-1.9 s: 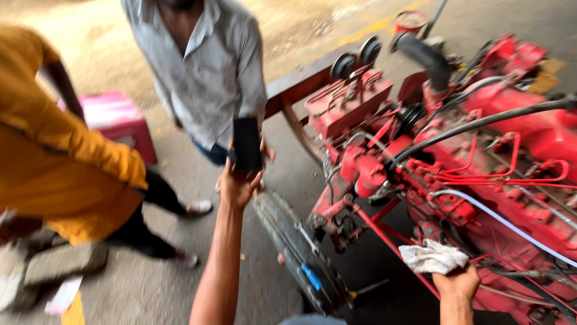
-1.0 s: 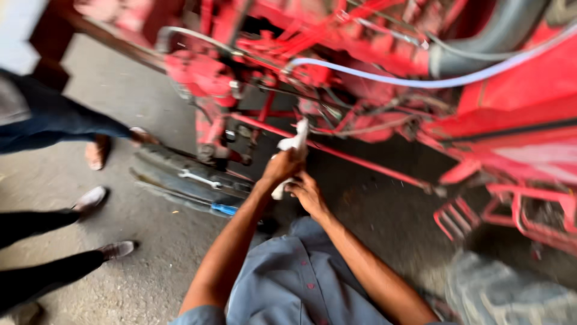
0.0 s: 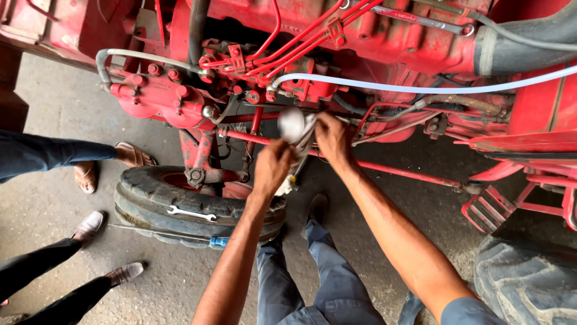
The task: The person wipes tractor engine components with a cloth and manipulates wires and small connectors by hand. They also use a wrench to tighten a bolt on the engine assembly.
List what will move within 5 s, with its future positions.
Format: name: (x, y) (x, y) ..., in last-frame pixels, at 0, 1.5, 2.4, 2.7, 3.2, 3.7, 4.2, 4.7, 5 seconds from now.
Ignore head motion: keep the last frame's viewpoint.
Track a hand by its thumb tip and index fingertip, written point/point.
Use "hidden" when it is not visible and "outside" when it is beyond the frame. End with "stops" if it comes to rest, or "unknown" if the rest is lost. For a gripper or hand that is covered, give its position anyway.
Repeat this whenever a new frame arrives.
white cloth rag: (296, 134) (300, 142) (292, 122) (287, 123) (273, 112) (291, 128) (268, 120) (286, 152) (294, 115)
left hand: (288, 145)/(288, 138) (304, 129)/(303, 120) (291, 125)/(285, 117) (281, 120)/(285, 120) (292, 128)/(284, 112) (290, 127)/(288, 128) (274, 120)/(279, 115) (291, 120)/(288, 121) (297, 131)/(299, 120)
right hand: (317, 124)/(313, 121) (312, 136)/(308, 124) (312, 137)/(305, 130) (309, 139)/(305, 130) (306, 137)/(302, 130) (307, 135)/(304, 129) (308, 134)/(305, 129) (308, 136)/(309, 128) (309, 140)/(308, 131)

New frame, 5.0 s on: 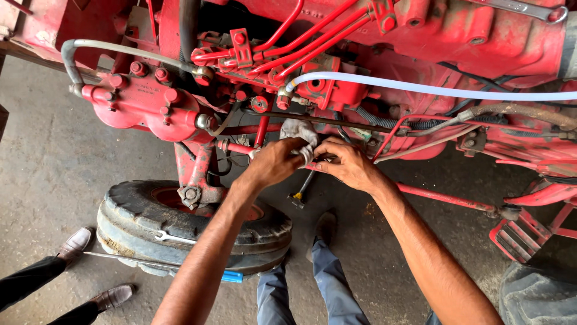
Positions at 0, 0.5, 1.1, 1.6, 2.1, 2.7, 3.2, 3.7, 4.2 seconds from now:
white cloth rag: (299, 137) (308, 150) (299, 137) (305, 152) (295, 168) (264, 155) (296, 158) (291, 148) (279, 173)
small red linkage lever: (317, 160) (318, 159) (314, 156) (315, 156) (310, 158) (302, 157) (313, 159) (312, 148) (294, 152)
left hand: (304, 156)/(306, 143) (314, 156)/(312, 147) (297, 148)/(297, 133) (310, 156)/(303, 150) (304, 145)/(299, 146) (263, 161)/(259, 148) (292, 145)/(283, 136) (282, 134)/(285, 126) (264, 141)/(272, 144)
right hand: (318, 168)/(317, 157) (314, 167)/(317, 158) (315, 164)/(319, 156) (316, 164)/(318, 157) (313, 164)/(317, 157) (312, 162)/(313, 156) (317, 159)/(316, 152) (319, 148)/(317, 142) (302, 155)/(303, 149)

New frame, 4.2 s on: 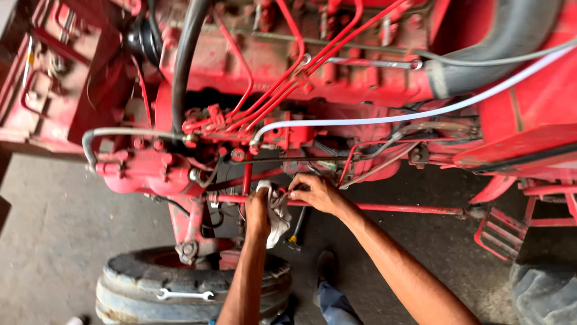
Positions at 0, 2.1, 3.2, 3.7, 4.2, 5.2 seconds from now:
white cloth rag: (277, 215) outside outside outside outside hidden
left hand: (261, 188)/(269, 189) outside outside outside outside (325, 158)/(320, 156)

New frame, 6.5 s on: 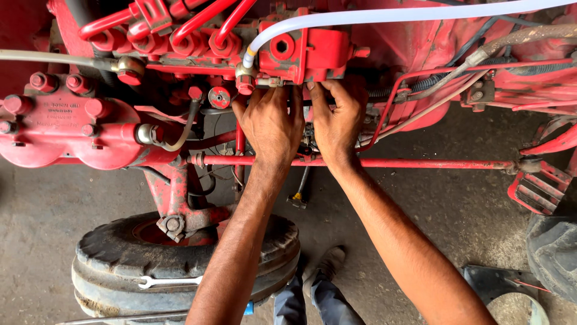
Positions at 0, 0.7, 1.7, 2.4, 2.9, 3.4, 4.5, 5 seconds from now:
left hand: (295, 88)/(288, 97) (293, 86)/(286, 98) (294, 83)/(285, 96) (293, 86)/(284, 96) (292, 84)/(284, 95) (293, 85)/(285, 97) (251, 130)/(247, 115) (262, 146)/(272, 120)
right hand: (312, 84)/(317, 86) (312, 82)/(316, 86) (312, 80)/(315, 83) (311, 83)/(313, 85) (311, 83)/(313, 86) (310, 82)/(313, 87) (286, 138)/(288, 118) (287, 149)/(288, 127)

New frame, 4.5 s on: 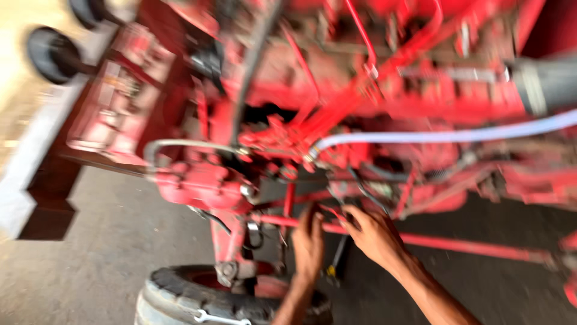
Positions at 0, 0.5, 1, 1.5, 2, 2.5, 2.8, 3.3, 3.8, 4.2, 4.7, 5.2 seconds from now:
small red linkage lever: (335, 215) (341, 221) (339, 225) (338, 220) (342, 212) (351, 212) (351, 205) (350, 203) (350, 204) (347, 204) stops
left hand: (316, 213)/(312, 202) (323, 226)/(332, 207) (310, 234)/(315, 216) (316, 220)/(317, 214) (328, 214)/(330, 192) (335, 209)/(334, 191) (335, 206)/(333, 187) (329, 201)/(327, 187) (317, 193)/(329, 189) (314, 193)/(328, 185) (311, 192)/(322, 187) (310, 195)/(324, 191)
right hand: (342, 221)/(343, 207) (343, 229)/(343, 213) (344, 234)/(344, 219) (342, 231)/(342, 216) (343, 221)/(343, 202) (355, 223)/(354, 199) (354, 216)/(354, 194) (354, 212)/(356, 188) (353, 214)/(354, 191) (356, 212)/(360, 196) (359, 215)/(361, 207) (364, 218)/(362, 207)

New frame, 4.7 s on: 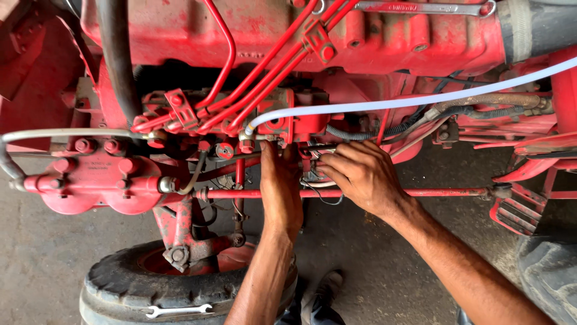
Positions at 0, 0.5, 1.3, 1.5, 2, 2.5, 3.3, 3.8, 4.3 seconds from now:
left hand: (263, 148)/(278, 135) (262, 152)/(282, 140) (276, 167)/(294, 141) (274, 168)/(292, 141) (291, 165)/(284, 145) (281, 165)/(288, 142) (251, 149)/(285, 131) (268, 156)/(287, 134) (286, 143)/(281, 134)
right hand: (323, 171)/(326, 161) (330, 176)/(327, 163) (321, 176)/(319, 161) (318, 176)/(318, 166) (321, 181)/(317, 166) (324, 174)/(324, 164) (324, 162)/(325, 154) (324, 166)/(323, 157) (325, 159)/(324, 151)

